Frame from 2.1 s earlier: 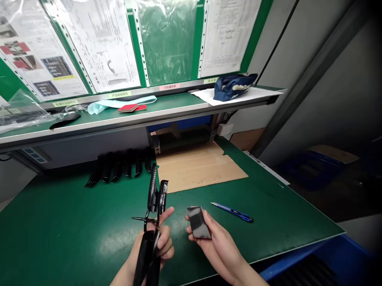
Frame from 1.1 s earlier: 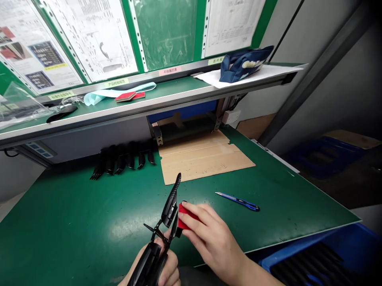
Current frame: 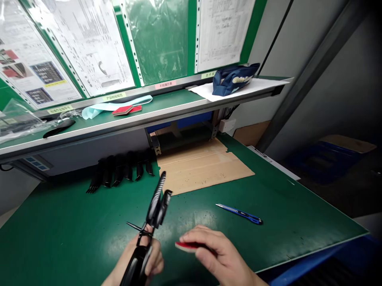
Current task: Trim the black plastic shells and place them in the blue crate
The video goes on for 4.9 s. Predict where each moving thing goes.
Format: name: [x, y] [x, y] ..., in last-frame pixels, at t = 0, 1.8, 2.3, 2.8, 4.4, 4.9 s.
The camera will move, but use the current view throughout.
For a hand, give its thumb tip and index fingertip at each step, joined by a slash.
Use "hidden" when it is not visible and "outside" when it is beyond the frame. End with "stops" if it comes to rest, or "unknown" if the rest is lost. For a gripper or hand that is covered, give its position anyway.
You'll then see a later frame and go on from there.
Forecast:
pair of black plastic shells: [136, 267] hidden hidden hidden hidden [160, 241]
pair of black plastic shells: [159, 202] hidden hidden [166, 222] stops
black plastic sprue: [141, 230] hidden hidden [138, 252] [14, 241] hidden
red and grey sanding pad: [190, 246] hidden hidden [190, 224] stops

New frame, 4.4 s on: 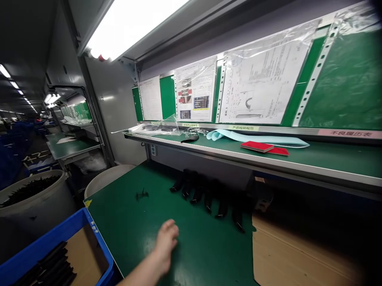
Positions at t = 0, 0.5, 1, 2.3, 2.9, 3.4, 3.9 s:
left hand: [180, 224]/[179, 224] outside unknown

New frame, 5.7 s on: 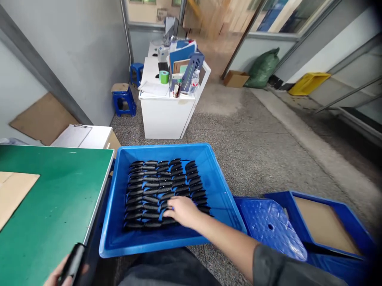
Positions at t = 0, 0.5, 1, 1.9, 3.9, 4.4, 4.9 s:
blue utility knife: [168, 209] [221, 211] [216, 197] [211, 183] [196, 164] [204, 165] hidden
right hand: [166, 217]/[171, 212] [205, 225]/[203, 219] [199, 208]/[198, 202] [192, 187]/[192, 183] [174, 172]/[175, 171] [186, 167]/[188, 162] [168, 179]/[172, 179]

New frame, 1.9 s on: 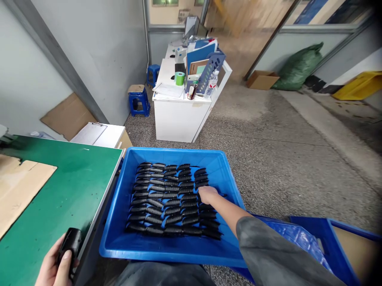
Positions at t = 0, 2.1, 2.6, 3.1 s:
blue utility knife: [223, 195] [206, 174] [215, 175] hidden
right hand: [200, 197]/[201, 193] [181, 179]/[182, 178] [196, 174]/[198, 170] [174, 185]/[178, 185]

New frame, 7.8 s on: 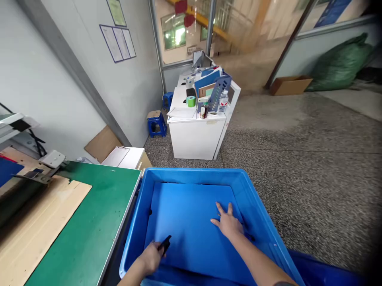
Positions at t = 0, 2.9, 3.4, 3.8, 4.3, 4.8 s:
blue utility knife: [247, 234] hidden outside outside outside outside
left hand: [170, 245]/[168, 250] outside outside unknown

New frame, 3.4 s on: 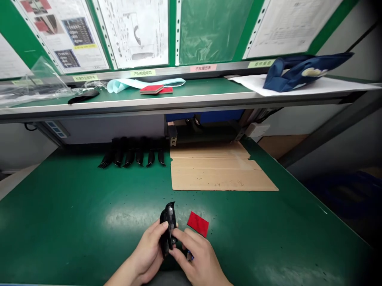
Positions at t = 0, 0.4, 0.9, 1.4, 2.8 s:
pair of black plastic shells: [168, 227] [156, 218] [161, 238] [161, 241] [155, 229]
blue utility knife: [189, 255] [190, 230] [209, 222] [208, 225] [206, 226]
left hand: [168, 222]/[174, 226] [157, 222]/[156, 209] [163, 250]/[159, 224] [164, 252]/[160, 229] [157, 231]/[150, 211]
right hand: [173, 251]/[169, 234] [177, 233]/[180, 230] [181, 256]/[181, 238] [177, 257]/[184, 251] [174, 253]/[176, 236]

